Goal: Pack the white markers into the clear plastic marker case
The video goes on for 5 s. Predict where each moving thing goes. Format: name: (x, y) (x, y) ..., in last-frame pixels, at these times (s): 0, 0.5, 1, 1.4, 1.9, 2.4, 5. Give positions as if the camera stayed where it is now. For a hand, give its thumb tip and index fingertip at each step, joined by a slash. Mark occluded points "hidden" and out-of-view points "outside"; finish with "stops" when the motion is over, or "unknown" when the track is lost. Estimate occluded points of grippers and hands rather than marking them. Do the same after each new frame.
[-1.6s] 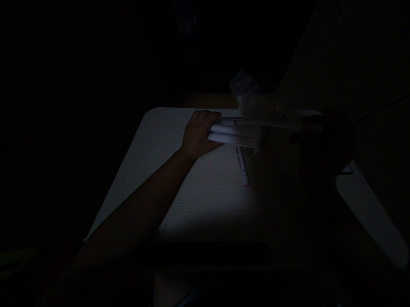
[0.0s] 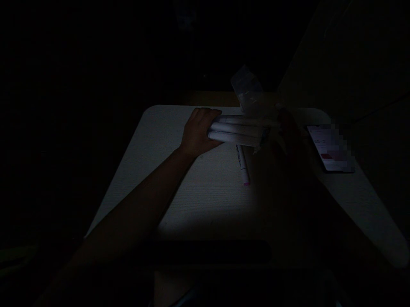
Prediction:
white marker with pink cap: (242, 161) (242, 161) (242, 161) (242, 161) (242, 161) (241, 163) (294, 124)
right hand: (270, 143)/(280, 109) (263, 144)/(263, 116) (268, 144)/(273, 124) (261, 154)/(262, 139) (252, 158)/(248, 156) (245, 167)/(234, 151) (319, 128)/(331, 104)

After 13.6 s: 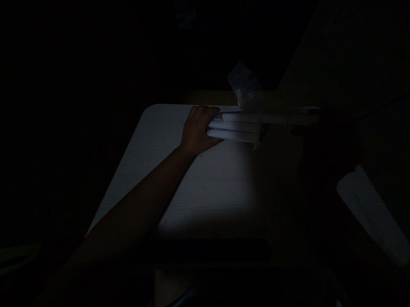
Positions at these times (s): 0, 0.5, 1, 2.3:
white marker with red band: (265, 119) (250, 120) (242, 120) hidden
right hand: (317, 123)/(317, 103) (280, 139)/(285, 109) (262, 151)/(275, 111) (245, 159)/(264, 115)

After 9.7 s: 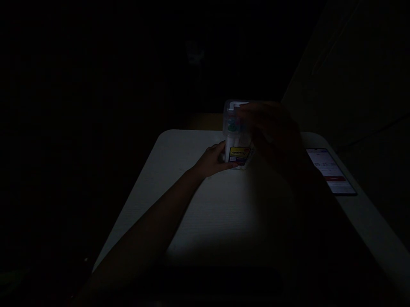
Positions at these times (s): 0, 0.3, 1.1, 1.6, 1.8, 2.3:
right hand: (251, 130)/(231, 115) (236, 143)/(228, 116) (241, 136)/(230, 120) (228, 145)/(227, 115) stops

